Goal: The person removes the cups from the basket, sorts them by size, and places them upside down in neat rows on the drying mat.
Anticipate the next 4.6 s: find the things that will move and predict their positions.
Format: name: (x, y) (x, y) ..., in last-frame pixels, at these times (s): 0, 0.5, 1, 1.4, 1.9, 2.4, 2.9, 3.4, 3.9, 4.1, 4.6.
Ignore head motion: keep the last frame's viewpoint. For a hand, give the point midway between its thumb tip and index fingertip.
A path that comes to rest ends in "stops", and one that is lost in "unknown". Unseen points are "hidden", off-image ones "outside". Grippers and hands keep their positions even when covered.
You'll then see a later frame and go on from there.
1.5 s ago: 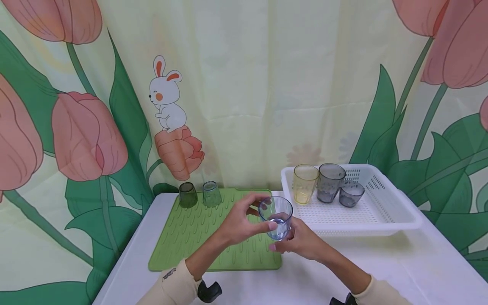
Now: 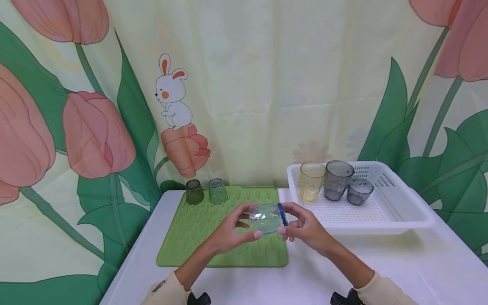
small clear blue cup: (268, 218) (254, 217) (247, 204) (243, 194) (242, 190) stops
left hand: (262, 219) (241, 229) (208, 248) (187, 253) (178, 257) stops
right hand: (280, 220) (263, 214) (250, 200) (245, 190) (244, 184) stops

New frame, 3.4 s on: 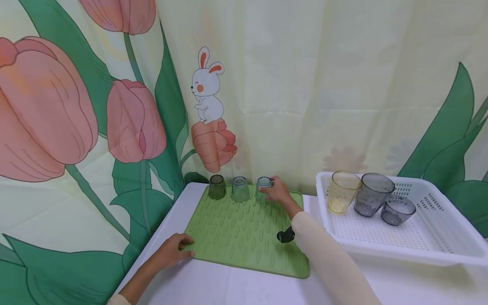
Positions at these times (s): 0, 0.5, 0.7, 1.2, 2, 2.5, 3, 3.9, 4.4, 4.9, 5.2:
left hand: (195, 250) (195, 250) (195, 250) (196, 250) (198, 248) (219, 241) (244, 235) (260, 229) (264, 230) (275, 230) (279, 228)
right hand: (267, 184) (268, 185) (268, 185) (268, 183) (275, 187) (302, 215) (362, 216) (407, 203) (406, 211) (401, 215) (401, 211)

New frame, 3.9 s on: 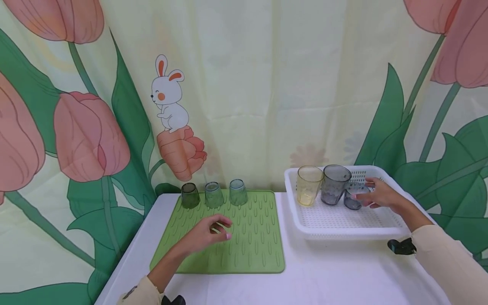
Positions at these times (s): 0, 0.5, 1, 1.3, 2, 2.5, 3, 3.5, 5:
small smoky gray cup: (355, 197) (356, 198) (354, 202) (353, 199) (293, 221) (272, 233) (268, 230) (264, 226) (250, 223)
left hand: (234, 231) (238, 232) (248, 231) (252, 227) (269, 221) (275, 230) (269, 224) (260, 223) (236, 239)
right hand: (364, 189) (363, 196) (359, 201) (358, 197) (298, 221) (276, 232) (271, 240) (271, 239) (259, 219)

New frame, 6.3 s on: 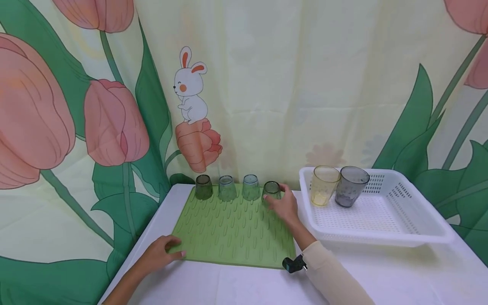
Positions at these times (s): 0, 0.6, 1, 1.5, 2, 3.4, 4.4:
small smoky gray cup: (271, 194) (273, 188) (273, 187) (273, 188) (273, 188) (282, 187) (282, 187)
left hand: (184, 250) (182, 252) (182, 252) (182, 251) (181, 251) (216, 234) (251, 222)
right hand: (274, 190) (277, 184) (278, 183) (277, 183) (279, 185) (303, 218) (362, 174)

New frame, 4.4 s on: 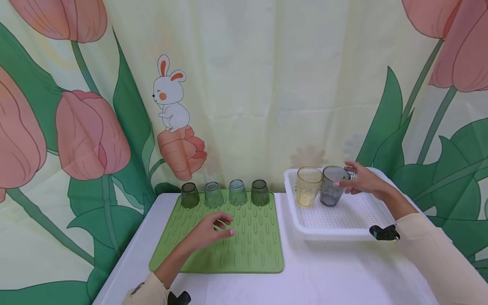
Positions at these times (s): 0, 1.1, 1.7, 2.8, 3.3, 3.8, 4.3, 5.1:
tall smoky gray cup: (333, 186) (335, 199) (330, 195) (271, 232) (266, 222) (257, 220) (259, 221) (242, 224)
left hand: (237, 228) (243, 227) (250, 217) (273, 223) (266, 212) (252, 210) (239, 218) (223, 231)
right hand: (344, 173) (342, 189) (338, 185) (280, 226) (264, 244) (261, 244) (276, 229) (263, 217)

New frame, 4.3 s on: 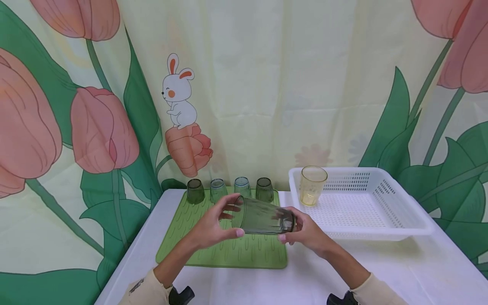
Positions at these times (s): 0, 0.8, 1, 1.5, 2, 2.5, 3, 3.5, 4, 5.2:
tall smoky gray cup: (264, 217) (248, 219) (240, 218) (222, 203) (208, 199) (200, 199) (188, 201) stops
left hand: (245, 213) (229, 226) (220, 229) (188, 240) (176, 249) (176, 251) (176, 251) (177, 251) (177, 251) (182, 247)
right hand: (280, 225) (268, 213) (257, 207) (231, 191) (212, 188) (201, 188) (189, 189) (187, 190) (188, 190) (211, 193)

